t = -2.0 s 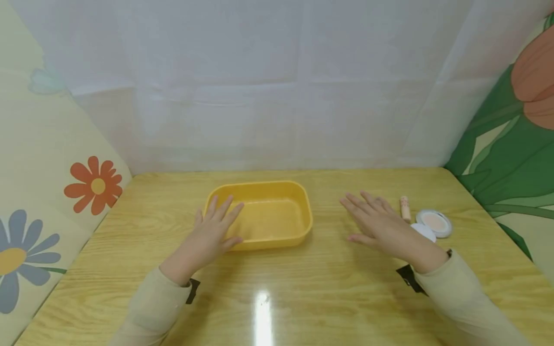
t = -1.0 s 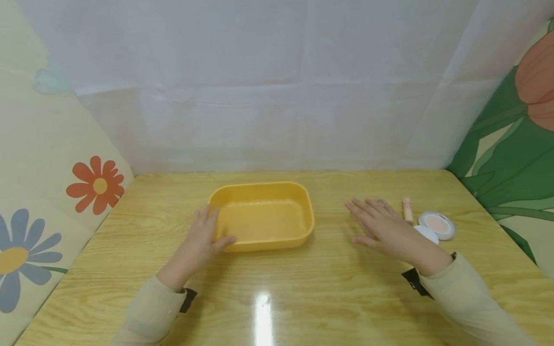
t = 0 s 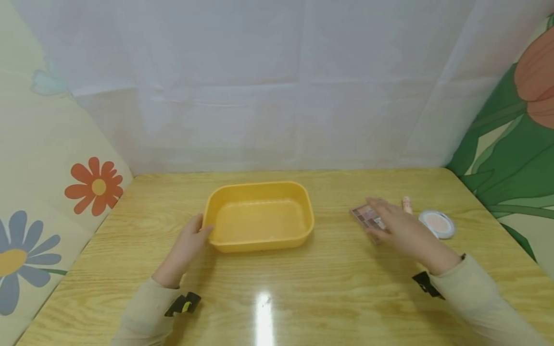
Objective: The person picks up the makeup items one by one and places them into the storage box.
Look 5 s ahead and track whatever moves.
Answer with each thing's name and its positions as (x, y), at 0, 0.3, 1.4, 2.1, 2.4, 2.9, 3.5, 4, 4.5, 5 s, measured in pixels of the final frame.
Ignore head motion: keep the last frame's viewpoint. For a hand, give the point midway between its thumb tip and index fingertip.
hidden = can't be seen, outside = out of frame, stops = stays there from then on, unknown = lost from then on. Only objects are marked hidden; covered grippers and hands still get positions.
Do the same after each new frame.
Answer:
pink checkered eyeshadow palette: (370, 220) (372, 220) (373, 220) (372, 220) (373, 219) (379, 214) (380, 218) (380, 214) (372, 208) (364, 203)
right hand: (371, 216) (376, 215) (383, 219) (382, 221) (382, 219) (401, 203) (404, 207) (406, 202) (398, 198) (390, 193)

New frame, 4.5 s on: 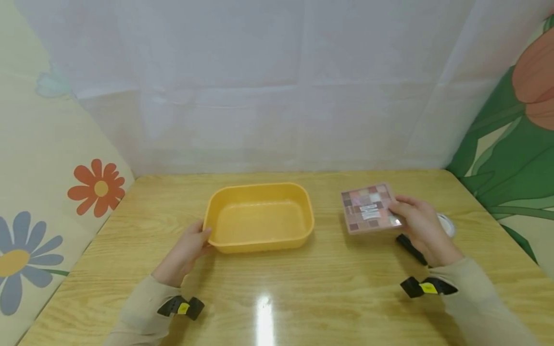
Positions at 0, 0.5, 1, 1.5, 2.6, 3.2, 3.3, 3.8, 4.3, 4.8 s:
pink checkered eyeshadow palette: (370, 209) (362, 204) (349, 202) (337, 203) (317, 204) (307, 204) (305, 203) (300, 205) (294, 207) (289, 211)
right hand: (397, 199) (388, 194) (375, 194) (362, 192) (340, 193) (331, 194) (329, 194) (322, 195) (317, 196) (307, 202)

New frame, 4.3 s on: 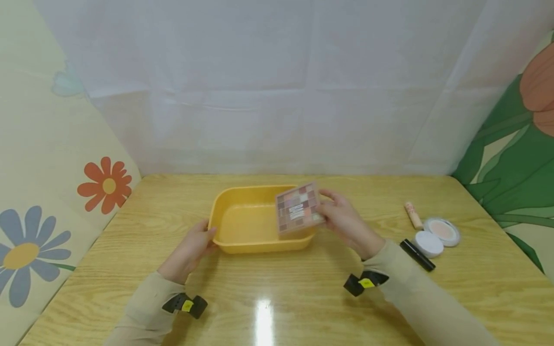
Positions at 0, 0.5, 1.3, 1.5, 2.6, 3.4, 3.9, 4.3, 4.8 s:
pink checkered eyeshadow palette: (299, 209) (294, 213) (287, 215) (284, 217) (282, 222) stops
right hand: (322, 199) (312, 204) (298, 207) (292, 209) (293, 225) (297, 218) (310, 206) (315, 205) (326, 208)

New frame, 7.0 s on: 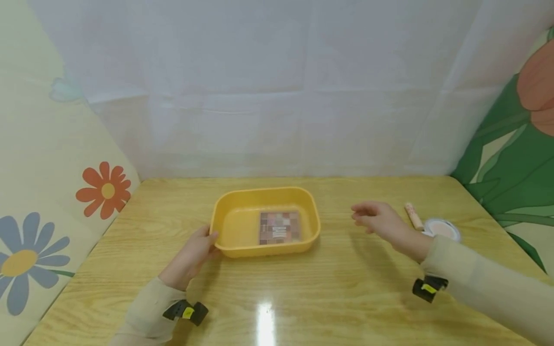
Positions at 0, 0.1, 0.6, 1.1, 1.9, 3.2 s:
right hand: (358, 214) (360, 214) (368, 215) (378, 216) (400, 213) (429, 216)

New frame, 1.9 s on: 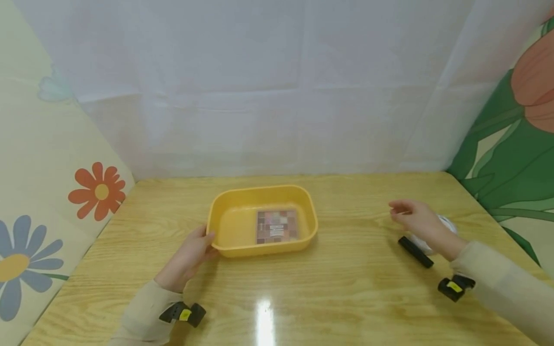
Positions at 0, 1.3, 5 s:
right hand: (397, 210) (425, 212) (436, 214)

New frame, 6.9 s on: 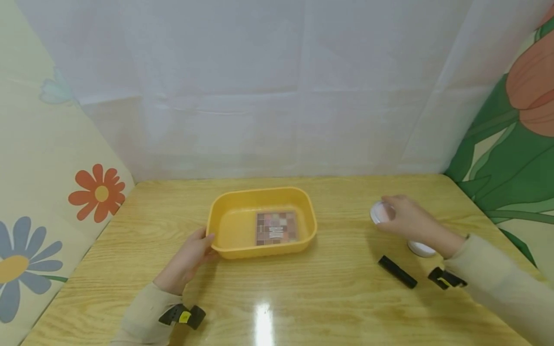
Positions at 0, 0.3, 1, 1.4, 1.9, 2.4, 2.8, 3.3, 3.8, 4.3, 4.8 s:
round powder compact with clear lid: (383, 214) (376, 216) (361, 218) (355, 219) (342, 222) (330, 224) (320, 227) (310, 227) (296, 230) (289, 227) (277, 224)
right hand: (382, 212) (375, 214) (359, 216) (354, 219) (342, 221) (330, 224) (321, 226) (311, 227) (293, 233) (285, 230) (275, 225)

